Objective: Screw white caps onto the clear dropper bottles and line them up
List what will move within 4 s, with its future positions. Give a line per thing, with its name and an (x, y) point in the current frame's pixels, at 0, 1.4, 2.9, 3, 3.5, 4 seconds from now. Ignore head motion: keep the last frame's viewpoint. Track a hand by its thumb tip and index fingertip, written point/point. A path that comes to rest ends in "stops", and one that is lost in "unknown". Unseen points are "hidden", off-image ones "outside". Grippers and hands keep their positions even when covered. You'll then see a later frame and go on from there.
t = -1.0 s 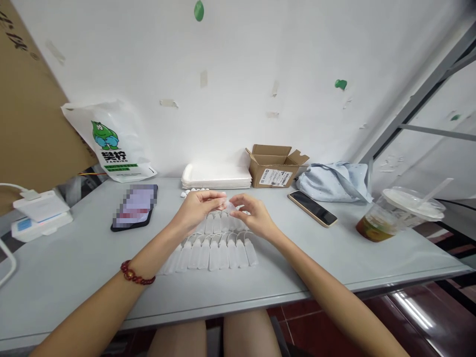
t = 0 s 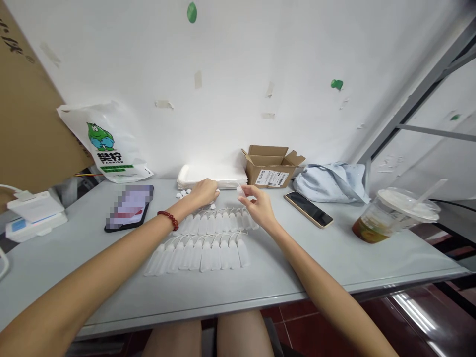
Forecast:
clear dropper bottle: (243, 196) (219, 211) (222, 207) stops
small white cap: (217, 191) (214, 211) stops
left hand: (216, 193)/(215, 197) (216, 209)/(212, 222) (219, 210)/(219, 214) (219, 206)/(216, 219) (221, 210)/(219, 214) (219, 213)/(219, 214)
right hand: (240, 197)/(238, 188) (230, 213)/(210, 205) (227, 209)/(221, 202) (226, 211)/(221, 202) (227, 210)/(222, 202) (224, 210)/(225, 208)

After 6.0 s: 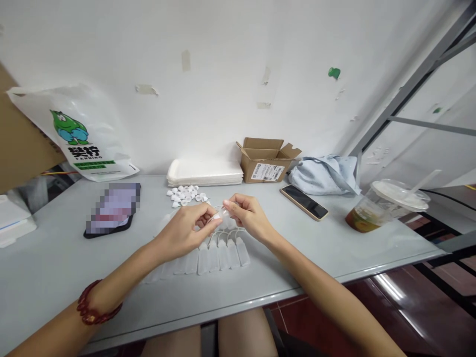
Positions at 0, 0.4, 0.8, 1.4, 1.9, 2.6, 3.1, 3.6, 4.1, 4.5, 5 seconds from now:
clear dropper bottle: (226, 212) (246, 193) stops
clear dropper bottle: hidden (251, 215) (251, 215) (251, 215) (251, 215) (252, 201) (224, 200) stops
small white cap: (220, 213) (235, 196) (242, 186) stops
small white cap: hidden hidden (208, 203) (207, 199) (196, 195) (201, 198) (208, 200) (206, 202) (209, 200) stops
left hand: (221, 219)/(214, 227) (201, 196)/(203, 194) (207, 203)/(212, 203) (208, 200)/(211, 198) (197, 198)/(199, 195) (205, 201)/(206, 198) (211, 198)/(211, 200) (208, 196)/(209, 203) (212, 202)/(210, 198) (211, 196)/(208, 206) (214, 205)/(216, 206)
right hand: (223, 201)/(230, 213) (240, 184)/(240, 193) (253, 189)/(250, 185) (250, 191)/(245, 186) (250, 207)/(258, 211) (254, 207)/(260, 212) (226, 206)/(230, 202) (225, 206)/(226, 205) (220, 212)/(225, 208) (225, 207)/(223, 202) (228, 205)/(225, 203)

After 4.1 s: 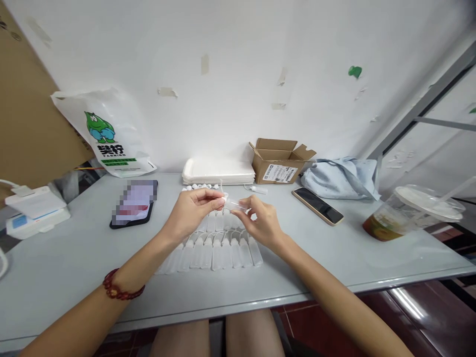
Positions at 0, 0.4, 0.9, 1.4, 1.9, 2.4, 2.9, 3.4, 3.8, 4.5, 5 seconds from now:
clear dropper bottle: (233, 204) (234, 203) (235, 201) (237, 204) (236, 203) (234, 207) (235, 207) (259, 190) (263, 192) (263, 189) (262, 194)
small white cap: (224, 199) (224, 200) (225, 198) (226, 201) (225, 201) (225, 205) (226, 206) (251, 187) (255, 191) (256, 187) (255, 192)
small white cap: hidden hidden hidden hidden hidden hidden hidden hidden hidden (223, 194) (209, 193)
left hand: (227, 201)/(225, 197) (226, 195)/(222, 205) (230, 204)/(230, 205) (231, 204)/(231, 204) (229, 205)/(230, 206) (230, 207)/(230, 211) (231, 206)/(228, 216) (216, 196)/(215, 197) (217, 190)/(219, 190) (226, 196)/(223, 199) (214, 193)/(208, 194)
right hand: (234, 211)/(239, 207) (240, 206)/(237, 202) (242, 205)/(240, 202) (241, 206)/(238, 203) (239, 207)/(237, 203) (237, 209)/(239, 208) (238, 208)/(240, 209) (258, 188)/(261, 188) (264, 194)/(261, 191) (266, 190)/(262, 185) (259, 216)/(269, 219)

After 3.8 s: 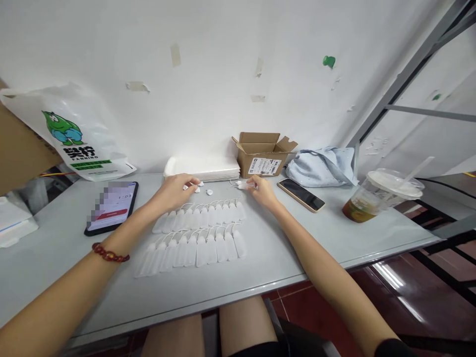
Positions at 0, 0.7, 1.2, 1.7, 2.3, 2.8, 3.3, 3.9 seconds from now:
clear dropper bottle: (240, 209) (240, 209) (241, 210) (242, 197) (219, 198) stops
small white cap: hidden (207, 191) (190, 191) (197, 192) (206, 197) (209, 202) (208, 198) (211, 202)
left hand: (199, 187)/(202, 187) (210, 193)/(208, 196) (195, 190)/(190, 192) (204, 192)/(201, 194) (210, 195)/(209, 199) (211, 198)/(210, 205) (208, 193)/(211, 200) (211, 197)/(212, 208)
right hand: (249, 188)/(247, 185) (251, 184)/(248, 179) (244, 210)/(254, 212) (244, 203)/(251, 209) (220, 203)/(223, 197) stops

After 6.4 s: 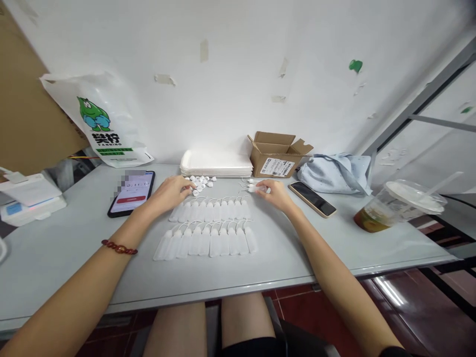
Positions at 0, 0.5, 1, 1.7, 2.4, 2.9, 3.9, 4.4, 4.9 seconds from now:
clear dropper bottle: (245, 209) (245, 209) (245, 209) (246, 209) (238, 197) (237, 200) (237, 202) (233, 195) (234, 197)
small white cap: (195, 192) (200, 193) (202, 191) (207, 191) (220, 193) (227, 197) (226, 201) (224, 195) (226, 197)
left hand: (191, 190)/(196, 190) (201, 191)/(202, 191) (203, 192)/(202, 193) (210, 195)/(206, 193) (224, 194)/(222, 194) (226, 199)/(226, 199) (232, 205)/(231, 209) (229, 196)/(226, 203) (229, 194)/(225, 209)
right hand: (257, 192)/(255, 188) (259, 188)/(256, 185) (261, 188)/(258, 181) (246, 206)/(254, 210) (236, 199)/(237, 204) (235, 197)/(240, 210) (239, 188)/(238, 199) (238, 194)/(236, 191) (239, 188)/(242, 201)

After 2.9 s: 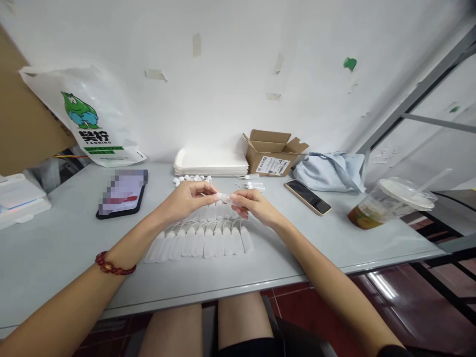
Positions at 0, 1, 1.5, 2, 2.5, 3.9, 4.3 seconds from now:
clear dropper bottle: (232, 199) (232, 202) (228, 195) (229, 196) (229, 199) (231, 199) (257, 186)
small white cap: (221, 196) (221, 201) (218, 195) (220, 196) (221, 199) (224, 198) (250, 187)
left hand: (221, 198)/(221, 198) (226, 204)/(225, 208) (224, 195)/(221, 202) (223, 193)/(219, 209) (223, 193)/(217, 209) (226, 197)/(224, 203) (176, 175)/(175, 179)
right hand: (230, 196)/(235, 209) (233, 187)/(233, 198) (232, 193)/(231, 190) (234, 187)/(237, 200) (230, 193)/(233, 200) (232, 191)/(240, 204) (253, 184)/(253, 185)

